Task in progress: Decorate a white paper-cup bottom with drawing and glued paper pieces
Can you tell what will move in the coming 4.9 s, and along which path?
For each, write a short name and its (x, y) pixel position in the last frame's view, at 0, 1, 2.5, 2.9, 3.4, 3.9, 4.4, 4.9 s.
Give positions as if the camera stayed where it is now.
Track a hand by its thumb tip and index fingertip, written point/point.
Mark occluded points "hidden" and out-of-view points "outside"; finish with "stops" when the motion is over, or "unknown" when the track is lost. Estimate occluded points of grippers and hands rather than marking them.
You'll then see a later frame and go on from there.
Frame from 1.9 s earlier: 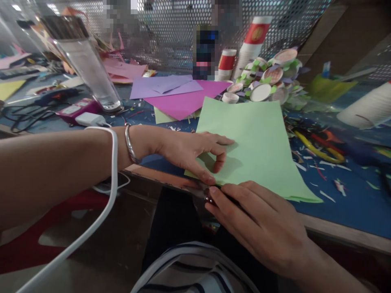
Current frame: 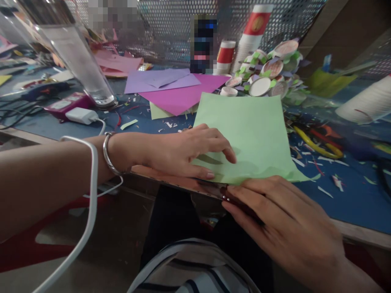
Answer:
dark thread snips: (224, 193) (212, 189) (193, 185) (189, 185) (190, 188) (191, 187) (200, 203) (278, 166)
narrow light green paper strip: (260, 178) (255, 168) (245, 166) (247, 169) (254, 176) (254, 176) (254, 176) (241, 172)
left hand: (214, 178)/(232, 165) (202, 190)/(225, 175) (205, 168)/(231, 151) (198, 181)/(221, 169) (204, 174)/(221, 168) (204, 172)/(219, 167) (217, 164)/(235, 149) (231, 159)/(222, 160)
right hand: (232, 202)/(230, 193) (222, 197)/(215, 189) (198, 190)/(193, 186) (198, 191)/(192, 185) (195, 193)/(192, 187) (196, 192)/(194, 192) (213, 207)/(201, 204) (272, 169)/(266, 165)

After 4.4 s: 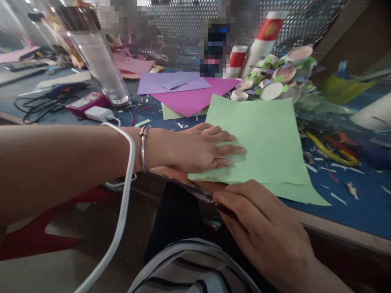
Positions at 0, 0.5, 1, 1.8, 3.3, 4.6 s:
dark thread snips: (214, 201) (293, 169) (323, 131) (320, 121) stops
narrow light green paper strip: (257, 178) (253, 174) (274, 167) (292, 100) (319, 99) (314, 109)
left hand: (229, 165)/(246, 152) (244, 160)/(233, 161) (257, 179)/(256, 168) (298, 78)/(274, 76) (307, 124)/(293, 125) (295, 131)/(292, 130)
right hand: (226, 205)/(214, 202) (286, 172)/(280, 168) (310, 137)/(298, 130) (315, 114)/(320, 87) (309, 99)/(303, 101) (327, 91)/(339, 72)

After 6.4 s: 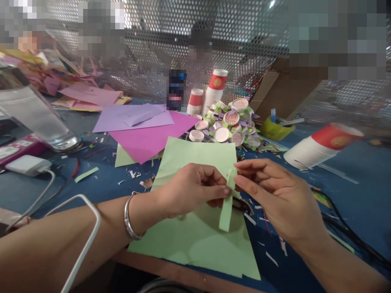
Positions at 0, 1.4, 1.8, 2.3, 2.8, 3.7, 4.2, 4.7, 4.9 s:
narrow light green paper strip: (228, 199) (228, 177) (229, 178) (230, 179) (230, 179) (230, 188) (233, 195) (226, 196) (224, 185)
left hand: (241, 194)/(226, 194) (229, 183)/(220, 185) (228, 187)/(221, 191) (228, 192)/(221, 194) (231, 195)/(220, 196) (227, 202)/(218, 211) (232, 212)/(215, 216) (239, 194)/(224, 183) (236, 187)/(221, 178)
right hand: (235, 177)/(235, 170) (233, 184)/(231, 184) (230, 185)/(230, 183) (230, 184)/(236, 183) (231, 182)/(239, 178) (231, 184)/(231, 189) (232, 183)/(235, 194) (224, 184)/(227, 193) (231, 185)/(228, 178)

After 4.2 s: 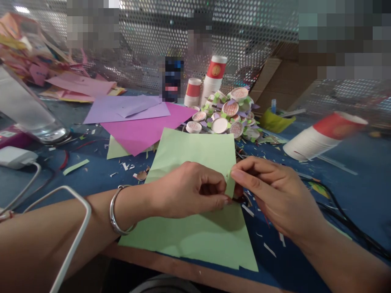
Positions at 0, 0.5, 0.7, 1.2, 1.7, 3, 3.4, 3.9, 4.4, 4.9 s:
narrow light green paper strip: (230, 184) (222, 186) (220, 175) (222, 176) (226, 173) (224, 176) (225, 176) (228, 176) (226, 170) (223, 174)
left hand: (228, 202)/(211, 206) (236, 183)/(220, 172) (233, 175)/(218, 168) (224, 171)/(216, 170) (227, 172)/(222, 178) (220, 183)/(221, 185) (218, 183)/(219, 187) (225, 175)/(225, 170) (224, 171)/(220, 156) (229, 179)/(224, 171)
right hand: (229, 172)/(232, 183) (221, 173)/(223, 182) (228, 174)/(225, 167) (228, 178)/(224, 179) (226, 178)/(226, 179) (224, 177)/(226, 181) (224, 176)/(228, 182) (233, 178)/(232, 176) (241, 166)/(230, 167) (219, 179)/(226, 184)

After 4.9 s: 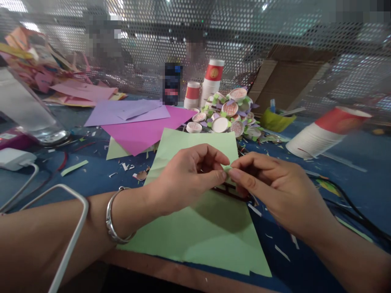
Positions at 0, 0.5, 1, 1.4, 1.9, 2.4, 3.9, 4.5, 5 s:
dark thread snips: (229, 190) (221, 186) (222, 173) (230, 175) (234, 177) (237, 173) (230, 165) stops
narrow light green paper strip: (226, 168) (205, 144) (192, 134) (209, 148) (214, 152) (214, 153) (220, 164) stops
left hand: (233, 173)/(227, 166) (209, 144)/(206, 142) (198, 132)/(191, 134) (212, 149)/(211, 148) (217, 153)/(214, 153) (218, 152)/(213, 154) (229, 164)/(219, 167) (231, 166)/(219, 168) (229, 167)/(218, 170)
right hand: (223, 173)/(230, 179) (220, 191)/(218, 190) (222, 175)/(224, 179) (226, 166)/(225, 174) (228, 164)/(225, 163) (231, 157)/(227, 166) (227, 166)/(226, 168) (227, 169)/(224, 171) (226, 169)/(225, 174)

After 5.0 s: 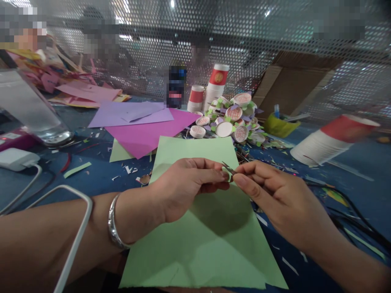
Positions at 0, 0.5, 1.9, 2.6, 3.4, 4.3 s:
dark thread snips: (235, 173) (235, 174) (247, 174) (239, 175) (243, 172) (258, 177)
narrow light green paper strip: (227, 173) (228, 175) (229, 169) (230, 172) (231, 174) (234, 179)
left hand: (236, 175)/(225, 177) (236, 176)/(227, 177) (232, 174)/(227, 174) (232, 177)/(226, 177) (237, 179)/(228, 178) (237, 181)/(231, 184)
right hand: (233, 176)/(230, 180) (234, 177)/(234, 190) (249, 167)/(238, 180) (232, 179)/(231, 184) (240, 174)/(244, 197) (236, 178)/(236, 188)

